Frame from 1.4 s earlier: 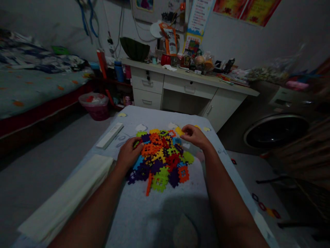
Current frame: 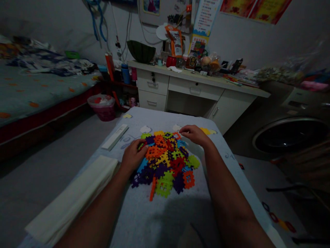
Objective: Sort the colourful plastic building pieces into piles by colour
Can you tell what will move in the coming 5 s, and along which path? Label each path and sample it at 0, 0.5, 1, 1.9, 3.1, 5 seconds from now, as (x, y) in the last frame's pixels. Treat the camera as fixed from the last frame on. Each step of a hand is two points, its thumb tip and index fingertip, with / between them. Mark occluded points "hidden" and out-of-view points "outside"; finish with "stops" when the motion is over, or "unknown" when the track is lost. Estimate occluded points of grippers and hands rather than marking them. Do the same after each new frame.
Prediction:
yellow building piece: hidden (168, 137) (178, 136) (207, 129) hidden hidden
yellow building piece: (160, 134) (160, 134) (160, 134) (160, 134) (160, 134) (205, 131)
right hand: (183, 134)/(180, 134) (176, 140)/(170, 139) (185, 136)/(182, 135) (206, 132)/(208, 130) (167, 140)/(161, 134) (209, 135)/(209, 132)

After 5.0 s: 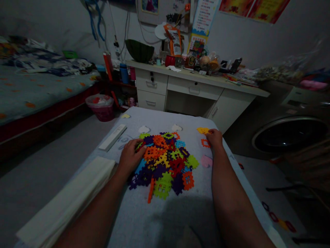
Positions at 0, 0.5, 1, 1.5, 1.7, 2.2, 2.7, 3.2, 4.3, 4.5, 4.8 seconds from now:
light blue square piece: (180, 145) (180, 145) (179, 144) (189, 131) (202, 125) (194, 140) (177, 144) stops
lime green solid piece: (193, 162) (193, 162) (193, 162) (193, 162) (193, 162) (193, 162) (193, 162) (195, 159) (212, 157) stops
right hand: (208, 135)/(208, 132) (185, 141)/(183, 140) (184, 146)/(182, 143) (192, 130)/(191, 127) (204, 124)/(203, 121) (197, 137)/(196, 135) (187, 144)/(184, 138) (198, 167)/(192, 155) (208, 157)/(213, 153) (208, 156)/(214, 152) (204, 147)/(208, 143)

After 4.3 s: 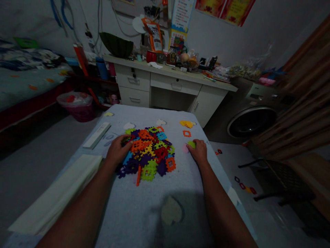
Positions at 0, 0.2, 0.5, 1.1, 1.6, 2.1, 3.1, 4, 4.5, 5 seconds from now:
purple building piece: hidden hidden hidden hidden hidden hidden hidden (154, 132) (157, 133) (162, 122)
right hand: (188, 145)/(193, 141) (188, 144)/(193, 140) (185, 137)/(189, 133) (186, 134)/(190, 130) (166, 137)/(165, 132) (165, 139)/(163, 132) (167, 138)/(166, 133) (155, 136)/(155, 129) (159, 135)/(154, 132) (164, 119)/(165, 118)

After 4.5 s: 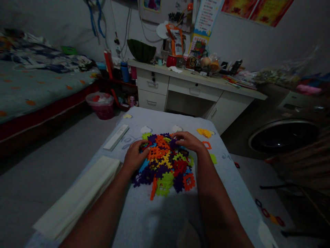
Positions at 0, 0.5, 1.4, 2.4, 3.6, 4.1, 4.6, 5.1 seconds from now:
orange square frame piece: (176, 136) (176, 136) (174, 137) (184, 139) hidden (212, 148) stops
purple building piece: (174, 142) (179, 129) (176, 129) stops
purple building piece: hidden hidden hidden hidden (171, 137) (171, 137) (173, 136) (182, 131)
right hand: (177, 144)/(171, 140) (182, 126)/(183, 126) (177, 139)/(175, 136) (186, 144)/(185, 141) (193, 141)/(194, 137) (176, 142)/(174, 141) (178, 141)/(176, 137) (185, 137)/(185, 134)

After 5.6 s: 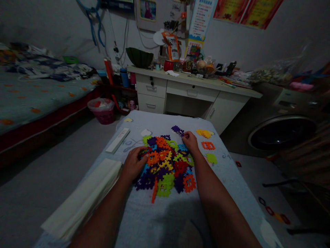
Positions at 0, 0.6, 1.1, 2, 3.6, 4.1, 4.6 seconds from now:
purple building piece: (166, 138) (166, 138) (166, 138) (166, 138) (177, 130) (177, 129) hidden
left hand: (147, 154)/(148, 149) (145, 161)/(145, 155) (147, 152)/(147, 148) (149, 147)/(149, 143) stops
right hand: (184, 138)/(183, 135) (182, 140)/(182, 138) (181, 135)/(181, 132) (182, 145)/(180, 143) (182, 134)/(181, 132) (200, 134)/(198, 132) (203, 138)/(202, 137)

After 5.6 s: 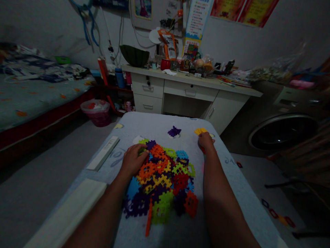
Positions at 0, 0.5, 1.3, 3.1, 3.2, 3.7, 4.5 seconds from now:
lime green solid piece: (213, 166) (213, 166) (213, 166) (212, 157) stops
right hand: (201, 138)/(199, 137) (200, 138)/(198, 137) (205, 153)/(208, 145) (210, 160)/(212, 152) (209, 160)/(212, 152) (210, 163)/(215, 153) (212, 161)/(216, 153)

